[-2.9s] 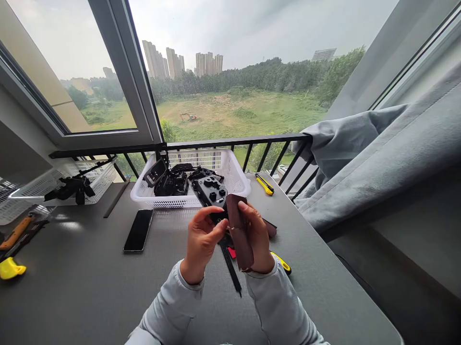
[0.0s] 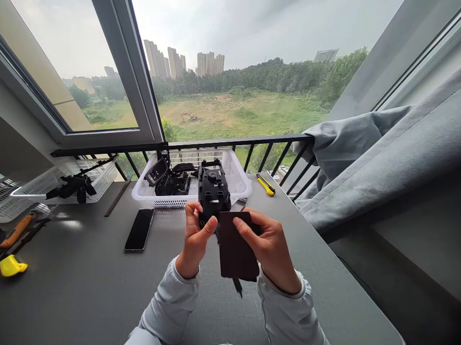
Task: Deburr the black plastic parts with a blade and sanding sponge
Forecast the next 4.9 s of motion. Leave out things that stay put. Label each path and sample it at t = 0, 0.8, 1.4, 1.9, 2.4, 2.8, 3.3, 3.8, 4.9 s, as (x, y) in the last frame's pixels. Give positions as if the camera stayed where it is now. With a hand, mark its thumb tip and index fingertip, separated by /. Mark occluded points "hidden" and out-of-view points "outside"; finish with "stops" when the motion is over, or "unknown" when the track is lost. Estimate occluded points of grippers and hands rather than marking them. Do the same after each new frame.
black plastic housing part: (213, 190) (222, 206) (219, 206) (205, 198) (212, 197) (215, 199) (218, 198) (219, 199) (214, 200)
folded brown sandpaper: (238, 245) (252, 235) (247, 236) (235, 246) (233, 248) (242, 247) (240, 250) (242, 246) (235, 239)
left hand: (216, 216)/(200, 213) (215, 210)/(201, 199) (221, 216)/(198, 199) (202, 210)/(192, 204) (213, 215)/(203, 205) (212, 210)/(194, 200) (211, 209)/(191, 204) (200, 205)/(188, 197) (208, 208)/(198, 208)
right hand: (231, 218)/(234, 231) (249, 203)/(243, 205) (245, 204)/(241, 209) (230, 218)/(236, 231) (229, 219)/(235, 235) (235, 216)/(236, 226) (232, 217)/(232, 227) (236, 218)/(238, 229) (232, 221)/(229, 225)

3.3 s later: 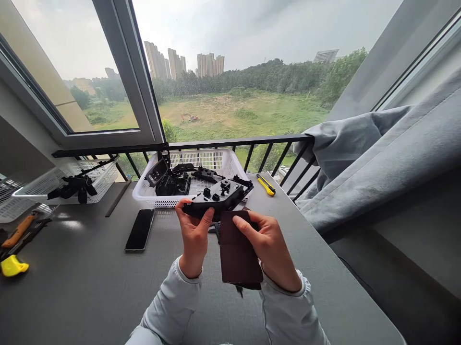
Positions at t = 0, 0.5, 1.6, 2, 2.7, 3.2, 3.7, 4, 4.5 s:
black plastic housing part: (218, 197) (219, 199) (214, 200) (210, 200) (215, 200) (213, 205) (203, 232) stops
folded brown sandpaper: (240, 249) (242, 245) (235, 238) (230, 245) (239, 242) (234, 244) (237, 253) (232, 256) (227, 263)
left hand: (211, 208)/(191, 204) (201, 204)/(188, 196) (208, 207)/(199, 208) (206, 214)/(203, 213) (210, 208)/(197, 205) (199, 213)/(184, 203) (212, 234)/(210, 233) (213, 238)/(210, 235) (216, 240)/(214, 239)
right hand: (232, 216)/(232, 227) (236, 217)/(238, 228) (232, 221)/(229, 224) (228, 226)/(227, 237) (236, 220)/(228, 218) (238, 227)/(234, 222) (236, 238)/(232, 234) (231, 242)/(228, 238) (227, 246)/(222, 243)

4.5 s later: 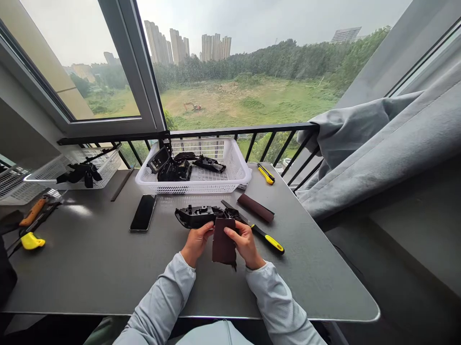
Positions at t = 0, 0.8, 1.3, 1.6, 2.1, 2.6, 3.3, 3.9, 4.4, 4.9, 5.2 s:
folded brown sandpaper: (224, 241) (225, 243) (227, 240) (226, 240) (227, 240) (234, 238) (231, 242) (229, 246) (231, 247) (230, 245) (231, 243)
right hand: (224, 227)/(220, 224) (223, 225)/(220, 232) (226, 223)/(219, 225) (225, 223)/(218, 226) (225, 224)/(221, 230) (230, 218)/(224, 223) (229, 222)/(222, 223) (224, 228)/(221, 232) (226, 229)/(223, 235) (225, 224)/(221, 231) (227, 222)/(222, 228)

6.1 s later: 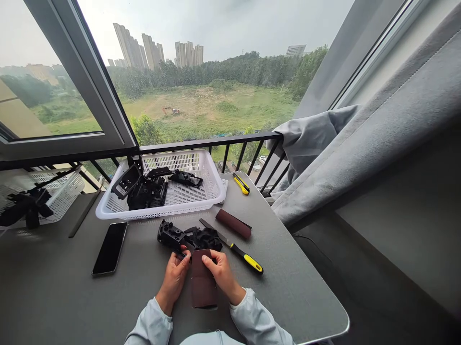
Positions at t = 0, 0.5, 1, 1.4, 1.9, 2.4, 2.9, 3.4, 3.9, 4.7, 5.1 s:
black plastic housing part: (176, 239) (174, 238) (168, 233) (175, 236) (179, 238) (193, 251) (199, 251) (197, 264) (198, 277) (196, 287) (196, 288)
folded brown sandpaper: (204, 278) (203, 276) (212, 282) (219, 282) (224, 300) (226, 279) (223, 286) (215, 296) (215, 281) (214, 288) (217, 282)
left hand: (188, 254)/(184, 249) (187, 251)/(185, 248) (192, 250)/(188, 246) (187, 255)/(187, 246) (188, 260)/(188, 252) (206, 293)/(200, 260) (218, 302)/(207, 256) (188, 248)/(183, 238) (187, 248)/(187, 243) (193, 251)/(194, 249) (192, 251)/(194, 251)
right hand: (199, 255)/(195, 260) (201, 254)/(196, 260) (205, 261)/(211, 272) (211, 256)/(210, 264) (211, 270)/(211, 276) (220, 249)/(210, 252) (218, 255)/(214, 258) (208, 267)/(204, 272) (209, 257)/(205, 258) (203, 262)/(203, 270) (207, 258)/(204, 262)

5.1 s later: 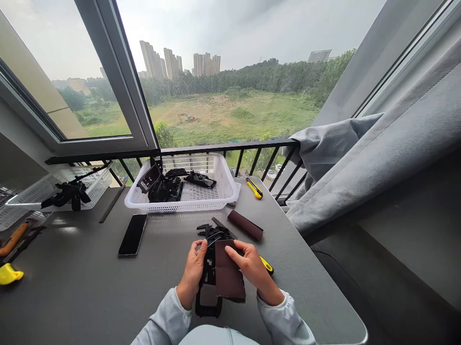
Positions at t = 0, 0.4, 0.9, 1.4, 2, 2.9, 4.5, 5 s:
black plastic housing part: (209, 274) (210, 273) (206, 266) (208, 277) (209, 277) (206, 276) (185, 253) (181, 244)
folded brown sandpaper: (229, 270) (229, 272) (221, 285) (227, 285) (227, 275) (230, 268) (216, 277) (216, 277)
left hand: (207, 240)/(208, 243) (210, 242)/(206, 242) (204, 243)/(201, 239) (215, 249)/(206, 242) (212, 244)/(210, 241) (213, 249)/(203, 240) (182, 226)/(191, 225) unknown
right hand: (221, 247)/(217, 253) (223, 248)/(218, 250) (214, 258)/(209, 263) (220, 256)/(216, 263) (222, 250)/(220, 258) (227, 245)/(224, 253) (223, 237)/(222, 229) (218, 196)/(220, 194)

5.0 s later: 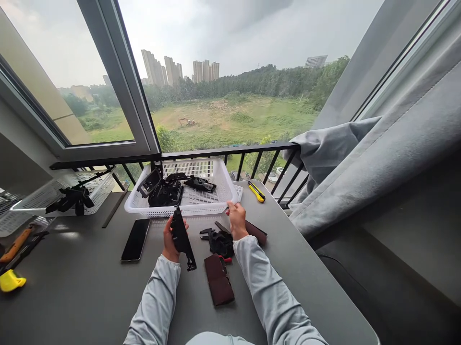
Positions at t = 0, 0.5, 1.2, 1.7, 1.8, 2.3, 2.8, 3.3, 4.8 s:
black plastic housing part: (184, 249) (181, 239) (193, 249) (189, 250) (189, 250) (192, 242) (199, 257) (205, 264) (213, 253)
white plastic basket of black parts: (183, 188) (153, 190) (153, 190) (153, 190) (153, 189) (149, 192) stops
black smartphone: (135, 240) (135, 240) (135, 240) (135, 240) (135, 240) (135, 240) (135, 240) (135, 241) (193, 242)
right hand: (220, 200)/(222, 198) (199, 218)/(195, 211) (218, 255)/(214, 247) (209, 219)/(206, 211) (203, 208)/(199, 201) (197, 217)/(195, 217) (196, 247)/(197, 242) (202, 250)/(204, 246) (190, 250)/(192, 242)

